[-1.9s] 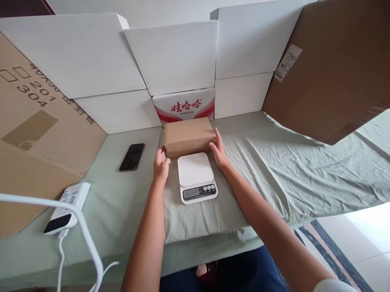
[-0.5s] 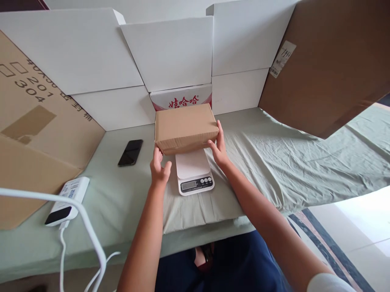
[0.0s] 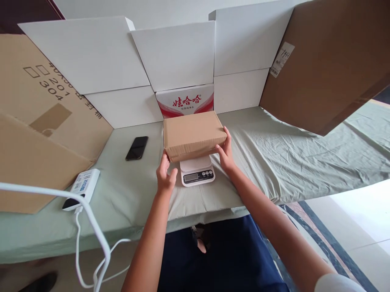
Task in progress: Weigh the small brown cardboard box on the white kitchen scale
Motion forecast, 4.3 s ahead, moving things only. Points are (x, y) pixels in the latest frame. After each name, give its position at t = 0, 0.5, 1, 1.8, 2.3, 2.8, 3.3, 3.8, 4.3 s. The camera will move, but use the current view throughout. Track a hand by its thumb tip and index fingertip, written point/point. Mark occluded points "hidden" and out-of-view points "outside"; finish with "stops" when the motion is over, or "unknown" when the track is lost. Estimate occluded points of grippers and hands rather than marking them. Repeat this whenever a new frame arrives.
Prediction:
small brown cardboard box: (194, 135) (193, 142) (193, 142) (193, 143) (193, 142) (183, 110) (188, 129) (189, 129) (188, 125)
left hand: (178, 167)/(165, 150) (174, 169)/(168, 154) (170, 169)/(167, 156) (170, 170)/(166, 157) (170, 171)/(167, 158) (168, 146)/(162, 135) (175, 149)/(171, 139) (172, 148)/(168, 137) (174, 148)/(171, 135)
right hand: (216, 145)/(223, 127) (217, 148)/(221, 133) (217, 149)/(220, 134) (218, 149)/(221, 133) (218, 147)/(220, 134) (214, 126)/(214, 111) (208, 130)/(210, 119) (208, 133)/(211, 121) (206, 134)/(213, 117)

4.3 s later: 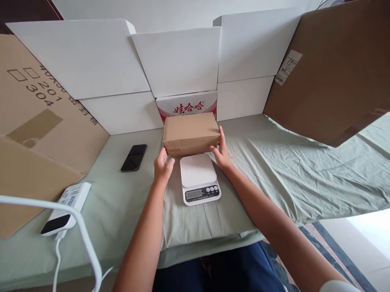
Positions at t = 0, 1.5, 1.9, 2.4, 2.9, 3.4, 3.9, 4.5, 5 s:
small brown cardboard box: (191, 134) (197, 155) (197, 154) (195, 153) (192, 133) (192, 138) (192, 138) (192, 138) (195, 145)
left hand: (175, 159)/(171, 145) (170, 186)/(165, 171) (167, 185)/(161, 170) (171, 185)/(163, 168) (177, 156)/(170, 143) (174, 159)/(168, 144) (171, 159)/(164, 145) (175, 162)/(171, 145) (172, 180)/(167, 162)
right hand: (210, 145)/(218, 126) (226, 166)/(231, 146) (231, 164)/(234, 145) (228, 163)/(228, 145) (214, 140)/(217, 126) (213, 142)/(219, 128) (214, 142)/(217, 131) (210, 143)/(216, 129) (222, 163)/(230, 140)

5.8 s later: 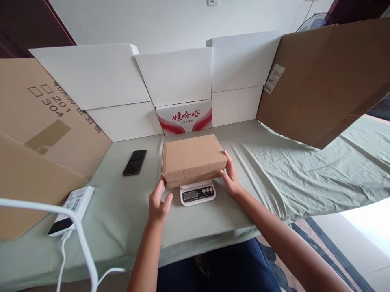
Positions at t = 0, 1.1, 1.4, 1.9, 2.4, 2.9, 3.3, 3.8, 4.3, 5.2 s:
small brown cardboard box: (193, 160) (193, 155) (188, 135) (188, 144) (188, 144) (189, 138) (192, 153) (193, 158) (193, 157) (189, 137)
left hand: (170, 192)/(164, 175) (169, 190)/(165, 171) (170, 164)/(166, 148) (173, 168)/(168, 152) (169, 170)/(163, 151) (172, 167)/(170, 147) (169, 186)/(164, 167) (169, 193)/(165, 173) (165, 192)/(158, 172) (170, 162)/(167, 146)
right hand: (220, 170)/(222, 151) (222, 164)/(222, 147) (210, 145)/(213, 131) (205, 148)/(208, 136) (207, 149)/(211, 136) (207, 149)/(214, 133) (215, 168)/(223, 148) (218, 170)/(223, 151) (221, 168)/(226, 149) (212, 144)/(213, 132)

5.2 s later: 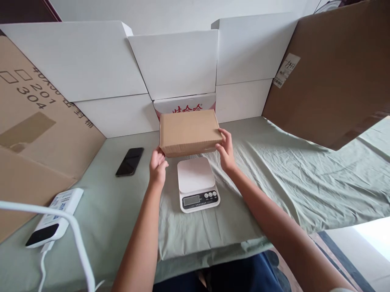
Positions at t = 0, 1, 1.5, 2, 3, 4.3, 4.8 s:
small brown cardboard box: (190, 133) (189, 140) (189, 140) (189, 141) (190, 134) (195, 159) (194, 159)
left hand: (168, 162)/(165, 142) (167, 165)/(167, 149) (167, 167)/(165, 148) (168, 167)/(168, 148) (172, 167)/(168, 147) (171, 195)/(163, 173) (171, 195)/(162, 173)
right hand: (217, 143)/(218, 128) (214, 146)/(217, 131) (212, 146)/(215, 130) (210, 147)/(214, 131) (213, 149)/(221, 129) (225, 174)/(229, 151) (225, 173)/(229, 151)

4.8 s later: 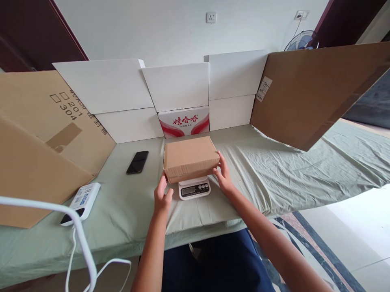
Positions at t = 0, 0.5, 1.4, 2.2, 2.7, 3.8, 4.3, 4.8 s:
small brown cardboard box: (191, 158) (191, 157) (186, 144) (189, 140) (194, 157) (190, 150) (186, 142) (187, 144)
left hand: (172, 188)/(165, 171) (171, 186)/(166, 169) (168, 163)/(161, 149) (170, 169)/(166, 150) (171, 192)/(168, 173) (168, 183)/(165, 164) (171, 163)/(169, 151) (165, 163)/(160, 151)
right hand: (214, 168)/(217, 152) (214, 167)/(218, 151) (205, 148)/(209, 138) (207, 150)/(216, 133) (217, 172)/(223, 154) (215, 162)/(218, 143) (203, 148)/(206, 136) (204, 148)/(212, 136)

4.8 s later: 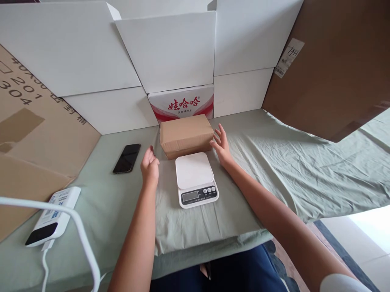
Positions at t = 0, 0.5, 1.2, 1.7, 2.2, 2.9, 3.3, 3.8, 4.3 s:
small brown cardboard box: (186, 135) (186, 133) (194, 155) (194, 155) (193, 155) (188, 134) (187, 136) (187, 136) (185, 128)
left hand: (159, 160)/(153, 145) (168, 160)/(166, 143) (166, 197)/(162, 175) (166, 196)/(159, 173) (167, 196)/(161, 174) (172, 158)/(168, 142) (170, 159)/(166, 145) (167, 159)/(163, 144) (168, 164)/(165, 144)
right hand: (210, 140)/(218, 125) (207, 144)/(214, 124) (221, 179)/(233, 151) (222, 176)/(232, 150) (222, 173)/(230, 146) (207, 140)/(213, 125) (206, 141)/(211, 127) (207, 143)/(212, 126) (208, 146)/(216, 124)

